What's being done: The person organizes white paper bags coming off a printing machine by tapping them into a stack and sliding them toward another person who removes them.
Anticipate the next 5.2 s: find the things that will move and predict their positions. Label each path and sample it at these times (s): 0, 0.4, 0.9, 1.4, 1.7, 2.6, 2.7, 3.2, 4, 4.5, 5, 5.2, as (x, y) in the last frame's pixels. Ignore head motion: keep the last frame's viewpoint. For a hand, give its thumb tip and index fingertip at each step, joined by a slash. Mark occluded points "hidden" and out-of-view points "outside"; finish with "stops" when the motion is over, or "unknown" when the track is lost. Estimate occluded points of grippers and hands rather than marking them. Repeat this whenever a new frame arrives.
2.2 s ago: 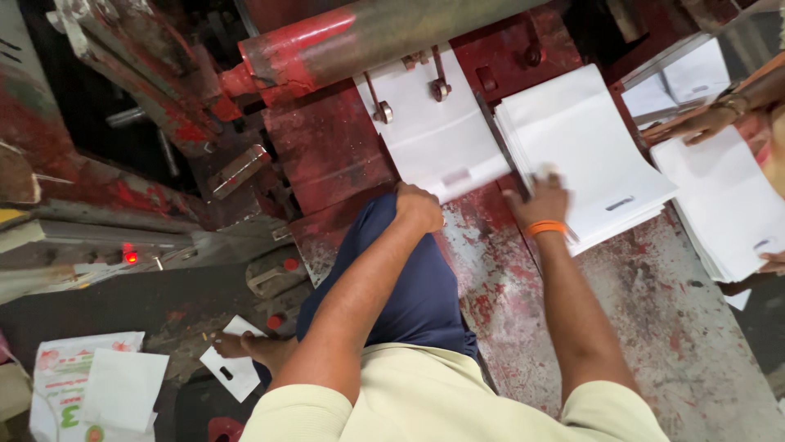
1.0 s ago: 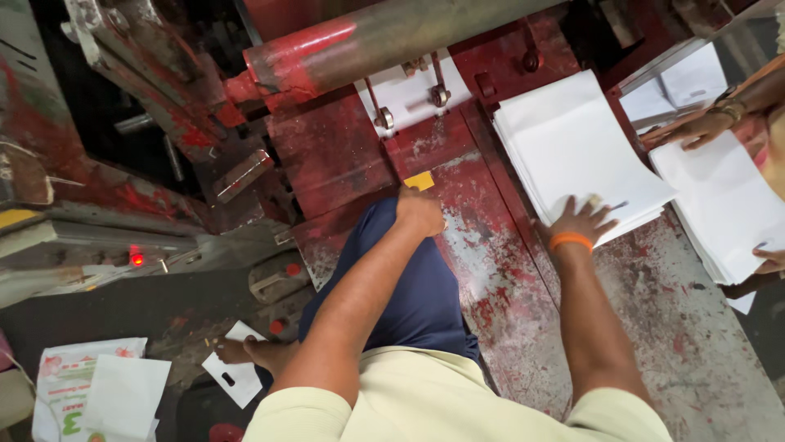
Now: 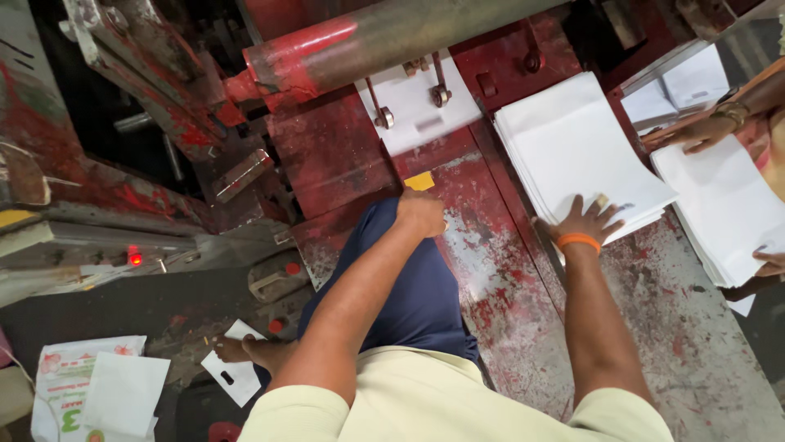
white paper bag: (583, 157) (469, 179) (441, 132) hidden hidden hidden hidden hidden hidden hidden hidden hidden
white paper bag: hidden (586, 158) (586, 158) (476, 181) (451, 151) hidden hidden hidden hidden hidden hidden hidden
white paper bag: hidden hidden hidden (590, 160) (590, 160) (458, 161) (451, 152) (420, 73) hidden hidden hidden hidden
white paper bag: hidden hidden hidden hidden hidden (587, 157) (587, 157) (585, 159) (451, 136) hidden hidden hidden
white paper bag: hidden hidden hidden hidden hidden hidden hidden hidden (594, 163) (492, 193) (450, 153) (424, 92)
left hand: (439, 222)/(430, 212) (450, 208)/(440, 205) (440, 216)/(433, 204) (454, 208)/(444, 205) (448, 212)/(438, 203) (446, 207)/(436, 198) (443, 206)/(433, 195) (456, 217)/(448, 210) (451, 218)/(436, 205) (459, 206)/(448, 204) (450, 214)/(437, 199) (448, 220)/(434, 207)
right hand: (535, 216)/(579, 193) (455, 257)/(467, 240) (512, 207)/(543, 197) (461, 257)/(478, 238) (441, 239)/(450, 206) (438, 248)/(446, 225) (437, 236)/(445, 208) (530, 229)/(559, 206) (507, 204)/(542, 174) (464, 254)/(471, 237) (496, 200)/(516, 177) (553, 219)/(581, 196)

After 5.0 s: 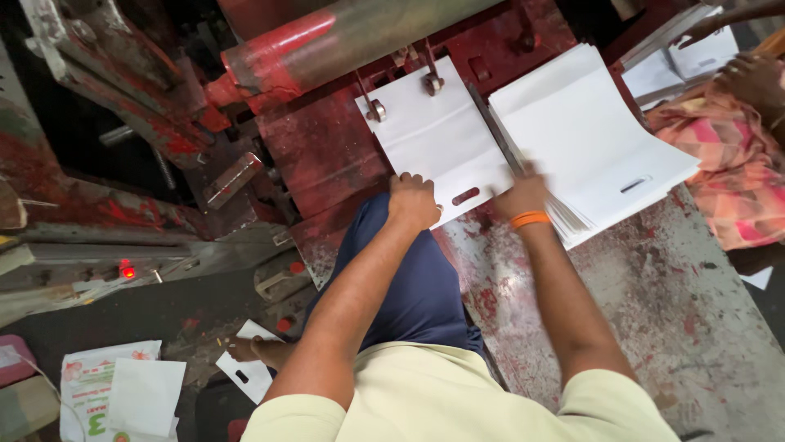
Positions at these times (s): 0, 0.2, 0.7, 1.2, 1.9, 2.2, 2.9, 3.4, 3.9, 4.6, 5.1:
white paper bag: (434, 142) (402, 82) hidden hidden hidden hidden hidden hidden hidden hidden hidden
white paper bag: (589, 135) (579, 132) (444, 156) (410, 98) hidden hidden hidden hidden hidden hidden hidden
white paper bag: hidden hidden (580, 135) (583, 136) (434, 142) (411, 102) hidden hidden hidden hidden hidden
white paper bag: hidden hidden hidden hidden (583, 136) (583, 134) (433, 143) (388, 63) hidden hidden hidden
white paper bag: hidden hidden hidden hidden hidden hidden (579, 137) (567, 137) (434, 152) hidden hidden
white paper bag: hidden hidden hidden hidden hidden hidden hidden hidden (577, 140) (500, 146) (433, 143)
right hand: (487, 187)/(506, 162) (548, 202)/(575, 176) (436, 244)/(438, 222) (545, 199)/(577, 176) (435, 223)/(444, 195) (547, 194)/(587, 171) (434, 230)/(439, 205) (525, 200)/(543, 181) (432, 240)/(434, 216) (490, 226)/(498, 212) (443, 219)/(450, 194)

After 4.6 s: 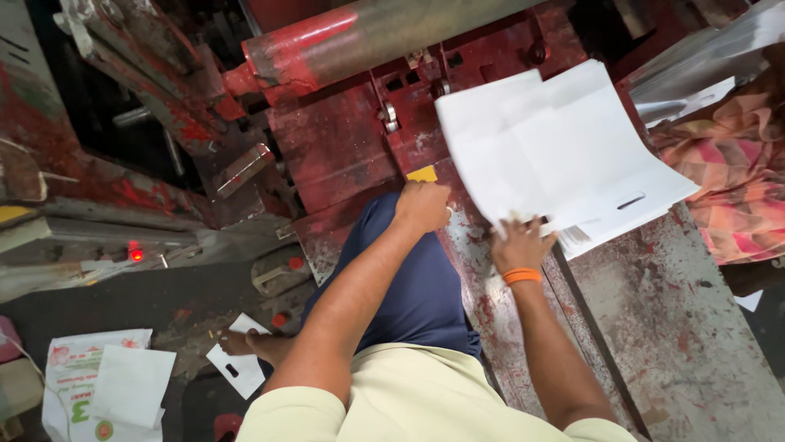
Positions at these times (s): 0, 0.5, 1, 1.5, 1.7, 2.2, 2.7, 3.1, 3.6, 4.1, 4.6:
white paper bag: (513, 155) (449, 147) hidden hidden hidden hidden hidden hidden hidden hidden hidden
white paper bag: (601, 152) (601, 152) (523, 149) (445, 147) (435, 119) hidden hidden hidden hidden hidden hidden
white paper bag: hidden hidden (598, 154) (598, 154) (598, 154) (485, 164) (442, 139) hidden hidden hidden hidden
white paper bag: hidden hidden hidden hidden hidden (593, 153) (593, 153) (517, 168) (444, 143) hidden hidden
white paper bag: hidden hidden hidden hidden hidden hidden hidden (592, 153) (592, 153) (503, 160) (439, 148)
left hand: (446, 210)/(439, 205) (446, 203)/(435, 195) (446, 204)/(439, 203) (445, 199)/(436, 195) (438, 204)/(432, 195) (451, 199)/(442, 198) (439, 209)/(429, 197) (446, 212)/(439, 208) (444, 206)/(436, 194) (430, 215)/(429, 210) (441, 204)/(431, 192)
right hand: (495, 232)/(503, 220) (449, 223)/(457, 199) (513, 225)/(530, 202) (440, 234)/(450, 202) (511, 203)/(525, 182) (477, 246)/(485, 232) (473, 210)/(489, 192) (493, 235)/(506, 219) (447, 219)/(455, 197) (496, 233)/(513, 211) (432, 228)/(446, 196)

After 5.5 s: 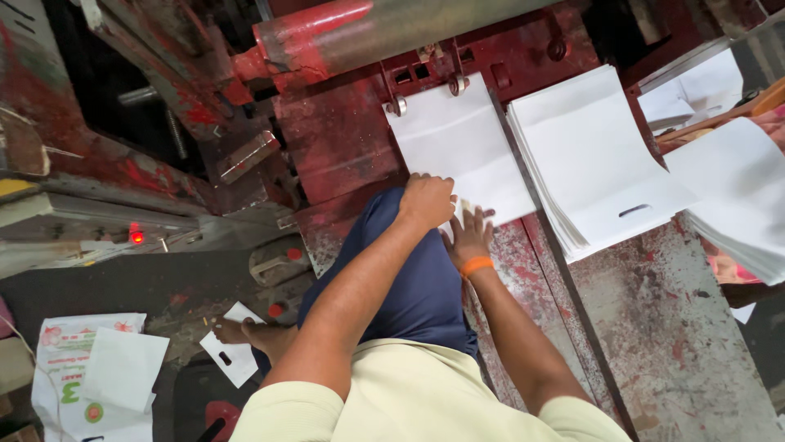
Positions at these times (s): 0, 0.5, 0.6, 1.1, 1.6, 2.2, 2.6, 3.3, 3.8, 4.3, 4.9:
white paper bag: (460, 153) (422, 75) hidden hidden hidden hidden hidden hidden hidden hidden hidden
white paper bag: (595, 155) (596, 152) (567, 161) (458, 143) (421, 66) hidden hidden hidden hidden hidden hidden
white paper bag: hidden hidden hidden (600, 154) (591, 161) (458, 142) (425, 71) hidden hidden hidden hidden
white paper bag: hidden hidden hidden hidden hidden (602, 156) (594, 159) (460, 150) hidden hidden hidden
white paper bag: hidden hidden hidden hidden hidden hidden hidden (602, 164) (523, 162) (458, 146) hidden
white paper bag: hidden hidden hidden hidden hidden hidden hidden hidden (604, 160) (604, 160) (508, 163)
left hand: (455, 199)/(446, 195) (443, 214)/(440, 207) (449, 214)/(445, 207) (453, 203)/(450, 161) (445, 215)/(440, 208) (450, 205)/(439, 179) (447, 214)/(443, 206) (445, 207)/(435, 189) (454, 209)/(450, 205) (447, 205)/(437, 191) (454, 205)/(448, 200)
right hand: (442, 234)/(451, 213) (555, 215)/(592, 195) (527, 223)/(553, 202) (445, 223)/(454, 202) (547, 222)/(575, 201) (449, 224)/(457, 198) (546, 215)/(575, 197) (470, 218)/(481, 196) (492, 239)/(516, 222) (452, 226)/(464, 200) (483, 240)/(501, 227)

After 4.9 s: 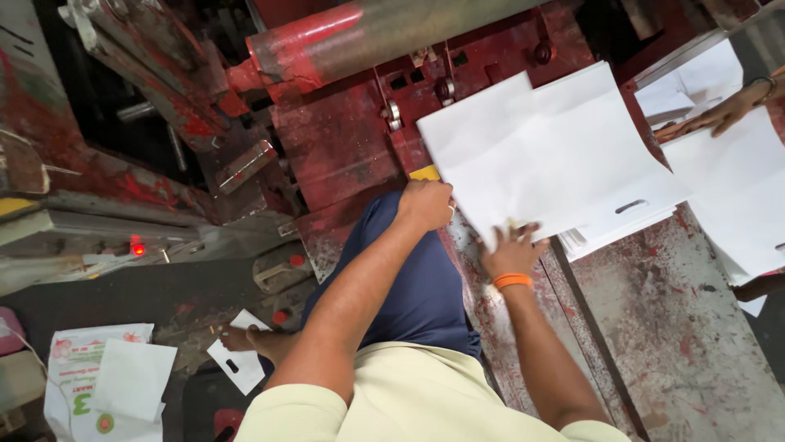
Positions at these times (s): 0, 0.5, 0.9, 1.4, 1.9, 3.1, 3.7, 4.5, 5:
white paper bag: (500, 162) (446, 147) hidden hidden hidden hidden hidden hidden hidden
white paper bag: (596, 150) (596, 150) (547, 155) (448, 146) (417, 68) hidden hidden hidden hidden
white paper bag: hidden hidden hidden (592, 151) (580, 163) hidden hidden hidden hidden
white paper bag: hidden hidden hidden hidden hidden (517, 164) (445, 140) hidden hidden
white paper bag: hidden hidden hidden hidden hidden (600, 156) (600, 156) (455, 151) (418, 69)
left hand: (448, 206)/(442, 201) (437, 208)/(427, 181) (445, 213)/(441, 206) (443, 205)/(432, 191) (451, 218)/(442, 210) (453, 204)/(443, 201) (440, 216)/(430, 200) (451, 205)/(440, 195) (449, 213)/(442, 207)
right hand: (480, 240)/(498, 225) (471, 215)/(483, 196) (521, 224)/(543, 208) (439, 227)/(449, 203) (531, 224)/(554, 205) (490, 239)/(509, 224) (499, 207)/(511, 207) (441, 232)/(450, 210) (540, 228)/(573, 206)

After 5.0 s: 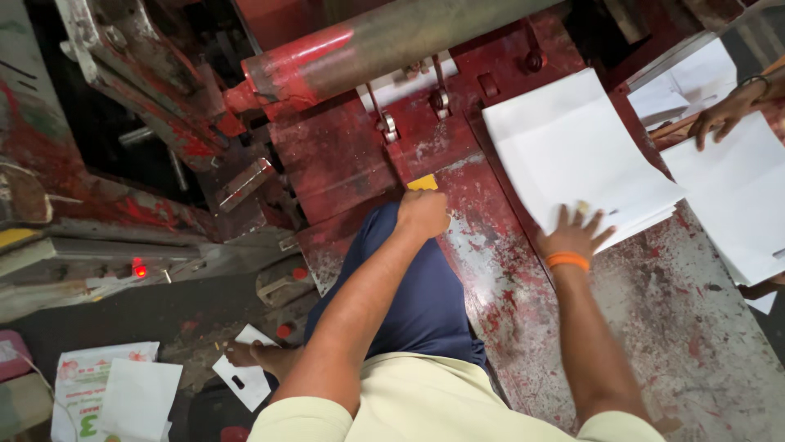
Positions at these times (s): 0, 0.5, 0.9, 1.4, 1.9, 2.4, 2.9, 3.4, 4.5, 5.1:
white paper bag: (574, 162) (447, 156) (420, 109) hidden hidden hidden hidden hidden hidden hidden
white paper bag: hidden (581, 154) (582, 155) (457, 176) (420, 120) hidden hidden hidden hidden hidden
white paper bag: hidden hidden hidden (580, 155) (577, 153) (465, 182) (428, 124) hidden hidden hidden
white paper bag: hidden hidden hidden hidden hidden (579, 151) (579, 151) (470, 179) hidden hidden
white paper bag: hidden hidden hidden hidden hidden hidden hidden (575, 152) (454, 178) (408, 94)
left hand: (443, 218)/(436, 212) (442, 209)/(429, 193) (442, 222)/(434, 214) (448, 205)/(439, 191) (445, 224)/(432, 215) (451, 207)/(441, 205) (442, 223)/(429, 214) (449, 207)/(439, 204) (448, 208)/(438, 205) (438, 222)/(431, 215)
right hand: (534, 228)/(566, 205) (434, 244)/(445, 215) (541, 222)/(583, 195) (443, 259)/(454, 239) (529, 212)/(570, 185) (450, 258)/(464, 238) (510, 205)/(537, 185) (451, 254)/(468, 238) (443, 259)/(450, 235) (532, 221)/(575, 194)

